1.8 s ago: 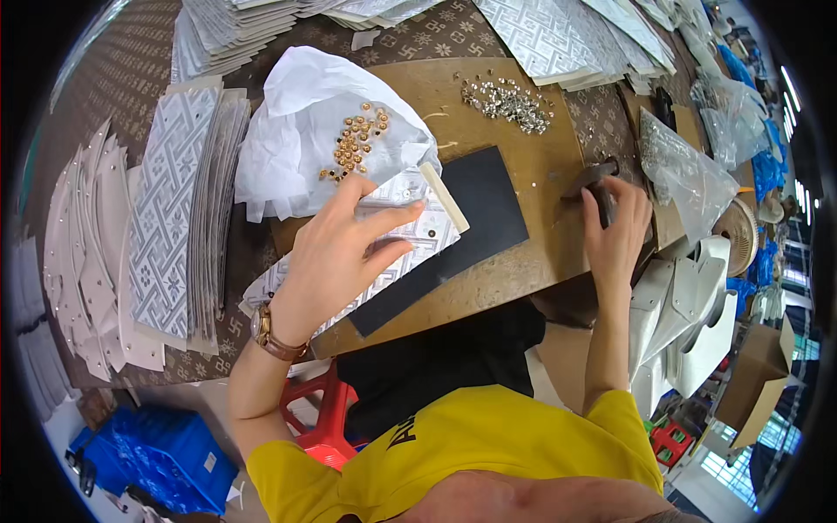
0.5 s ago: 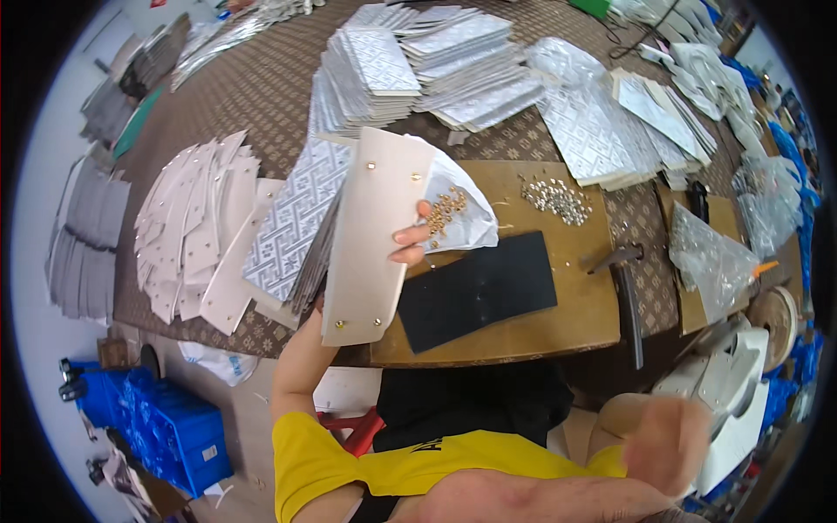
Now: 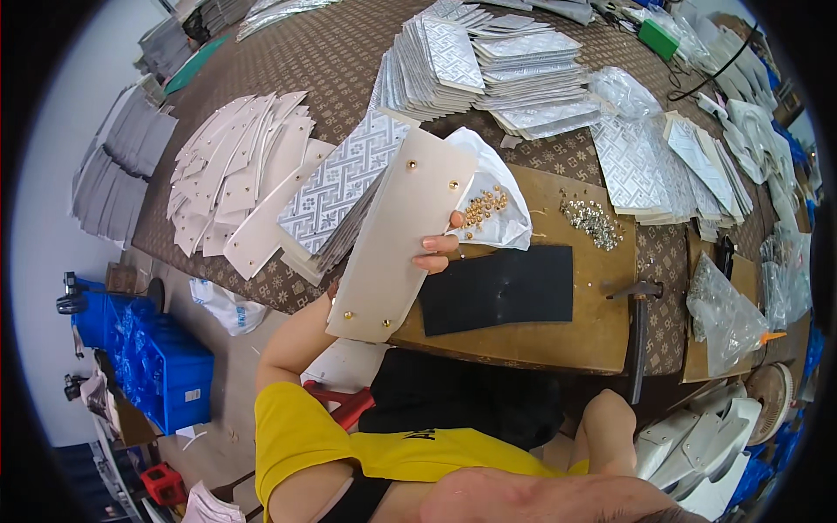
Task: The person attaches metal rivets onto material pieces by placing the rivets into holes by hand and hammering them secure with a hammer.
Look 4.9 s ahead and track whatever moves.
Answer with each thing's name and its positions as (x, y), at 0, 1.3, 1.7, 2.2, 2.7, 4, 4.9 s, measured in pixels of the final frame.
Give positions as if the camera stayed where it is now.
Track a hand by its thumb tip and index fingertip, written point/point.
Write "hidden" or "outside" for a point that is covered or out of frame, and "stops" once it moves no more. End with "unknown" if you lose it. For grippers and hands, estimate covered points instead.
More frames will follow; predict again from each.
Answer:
beige panel with patterned backing: (340, 183) (340, 183) (348, 176) (352, 175) (336, 151) (395, 184) (410, 180)
left hand: (396, 192)/(450, 194) (375, 188)/(376, 155) (374, 188)/(354, 135) (368, 189)/(345, 128) (340, 156)/(345, 113) (347, 148)/(422, 130) (357, 154)/(431, 141)
right hand: outside outside outside outside (623, 286)/(611, 289) (480, 244)/(479, 239) (486, 247)/(486, 241)

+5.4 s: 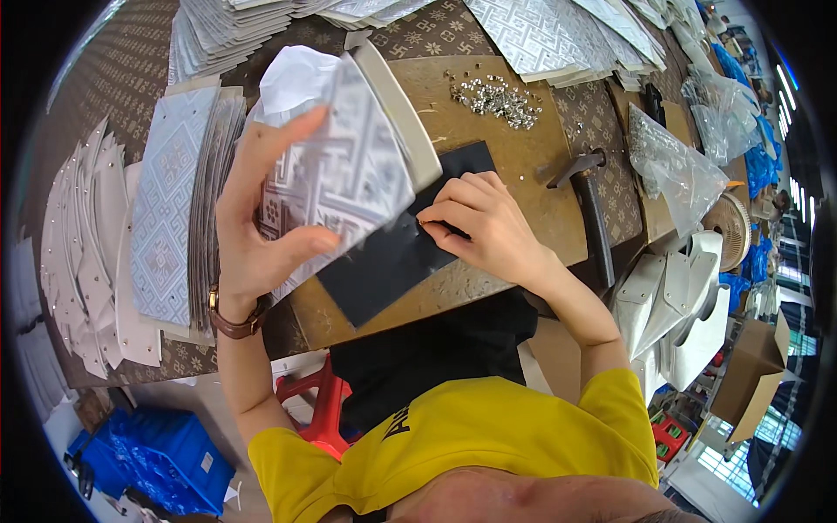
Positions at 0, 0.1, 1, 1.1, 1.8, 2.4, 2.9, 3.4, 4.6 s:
beige panel with patterned backing: (343, 177) (359, 207) (355, 247) (355, 246) (353, 246) (350, 250) (351, 251) (349, 252) (281, 188)
dark-handled hammer: (592, 209) (592, 209) (592, 209) (592, 209) (592, 209) (592, 209) (592, 209) (592, 209) (577, 194)
silver rivet pin: hidden hidden hidden hidden hidden (480, 113) (425, 218) (422, 222) hidden
left hand: (339, 248)/(298, 99) (357, 248)/(354, 157) (382, 246)/(403, 220) (384, 245)/(403, 220) (389, 243)/(400, 225) (391, 243)/(402, 225) (390, 239)/(403, 227) (387, 240)/(399, 226) (248, 195)/(287, 166)
right hand: (439, 227)/(434, 217) (447, 221)/(446, 207) (450, 220)/(447, 207) (450, 220)/(447, 208) (486, 113)/(488, 106) (488, 116)/(492, 111) (438, 224)/(436, 217) (525, 198)/(528, 180) (558, 166)/(569, 152)

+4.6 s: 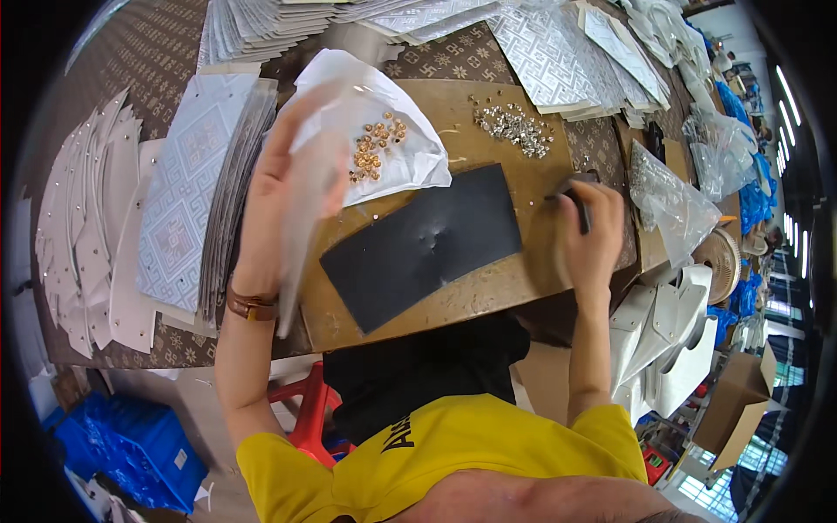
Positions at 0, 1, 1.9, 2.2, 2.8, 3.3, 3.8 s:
beige panel with patterned backing: (318, 183) (378, 212) (384, 245) (384, 241) (385, 243) (383, 242) (379, 244)
dark-handled hammer: (583, 222) (588, 229) (588, 229) (588, 229) (588, 229) (588, 229) (612, 221)
silver rivet pin: hidden hidden (494, 139) (484, 177) (442, 236) stops
left hand: (284, 184)/(326, 163) (393, 200)/(392, 150) (407, 242)/(418, 196) stops
right hand: (569, 195)/(580, 182) (465, 242)/(460, 233) (502, 143)/(506, 137) (491, 183)/(498, 177) (451, 241)/(453, 230) (482, 267)/(482, 254) (587, 234)/(595, 226)

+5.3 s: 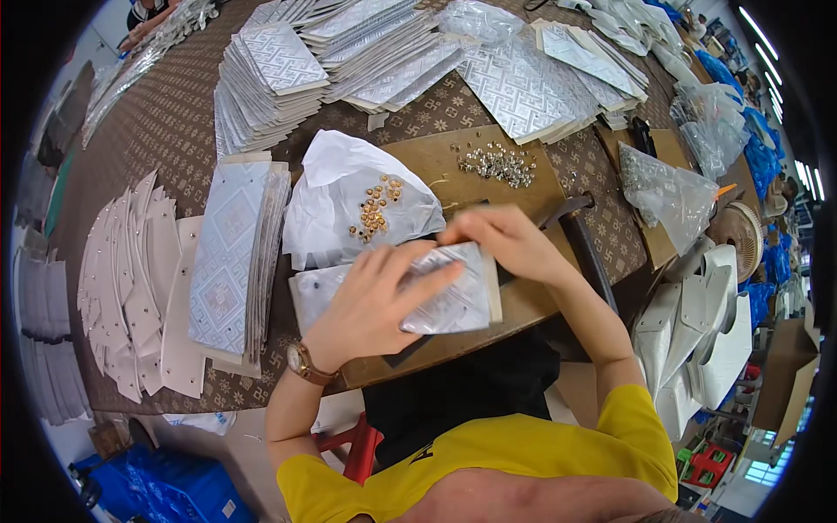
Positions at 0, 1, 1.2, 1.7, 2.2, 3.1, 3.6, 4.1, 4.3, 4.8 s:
beige panel with patterned backing: (395, 293) (370, 232) (372, 239) (376, 278) (379, 291) (384, 295) stops
dark-handled hammer: (585, 248) (585, 248) (585, 248) (585, 248) (585, 248) (585, 248) (585, 248) (585, 248) (583, 243) (630, 309)
silver rivet pin: hidden hidden hidden hidden hidden (471, 239) (455, 270) (445, 275) stops
left hand: (426, 328)/(461, 273) (386, 267)/(377, 195) (384, 267)/(381, 198) (396, 304)/(431, 259) (400, 322)/(440, 285) (411, 329)/(449, 295) (413, 330)/(447, 296) (419, 339)/(443, 296) (421, 335)/(448, 293) (420, 332)/(420, 293)
right hand: (453, 236)/(442, 236) (453, 283)/(449, 274) (458, 265)/(453, 256) (486, 176)/(487, 172) (491, 178)/(493, 173) (479, 240)/(482, 232) (463, 270)/(464, 262) (475, 296)/(468, 287) (565, 231)/(575, 224) (586, 333)/(573, 296)

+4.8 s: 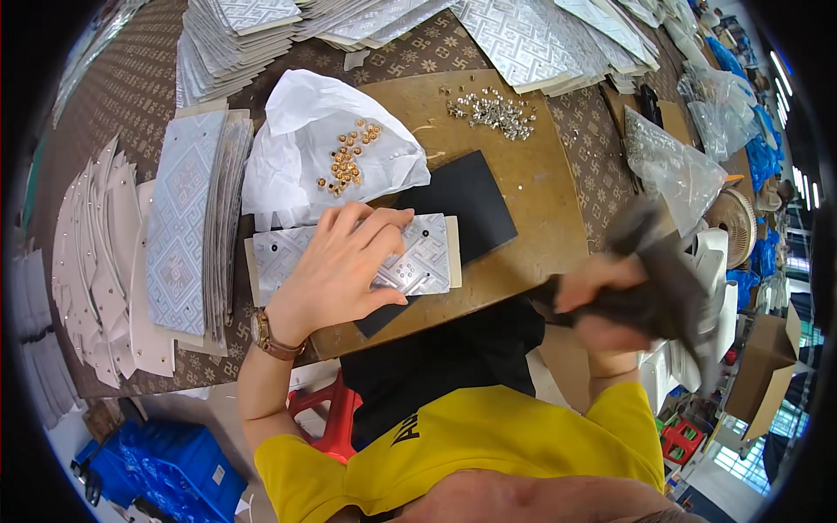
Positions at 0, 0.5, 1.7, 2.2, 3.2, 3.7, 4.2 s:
beige panel with patterned backing: (356, 261) (350, 270) (345, 230) (355, 245) (366, 255) stops
dark-handled hammer: (641, 298) (592, 201) (585, 208) stops
left hand: (397, 297)/(398, 254) (395, 270)/(389, 224) (365, 206)/(349, 168) (385, 231)/(374, 190) (396, 236)/(386, 199) (392, 238)/(383, 204) (399, 237)/(386, 202)
right hand: (590, 321)/(578, 274) (586, 186)/(589, 177) (450, 219)/(447, 210) (462, 113)/(466, 110) (461, 196)/(463, 189) stops

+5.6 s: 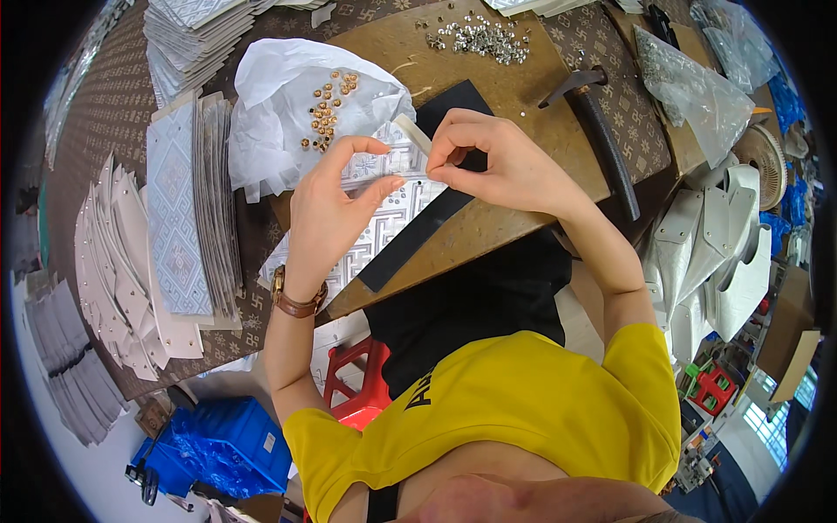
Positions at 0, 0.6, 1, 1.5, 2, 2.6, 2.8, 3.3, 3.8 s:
beige panel with patterned backing: (360, 209) (357, 211) (361, 211) (362, 215) (363, 212) (264, 210) (290, 201) (265, 196) (129, 258)
dark-handled hammer: (600, 133) (600, 133) (600, 133) (598, 120) (484, 175) (611, 144) stops
gold rivet stud: hidden hidden hidden hidden hidden (219, 156) (254, 137) (229, 139) hidden
left hand: (398, 183)/(376, 154) (399, 180)/(376, 152) (400, 178)/(377, 152) (402, 180)/(379, 153) (401, 177)/(386, 153) (230, 141)/(277, 125) (272, 128)/(332, 125) (222, 208)/(208, 173) (137, 263)/(116, 246)
right hand: (440, 179)/(438, 169) (433, 179)/(432, 169) (424, 165)/(421, 150) (588, 115)/(608, 107) (486, 209)/(497, 184) (499, 95)/(493, 78) (343, 96)/(338, 83) (364, 71)/(353, 80) (361, 82)/(351, 96)

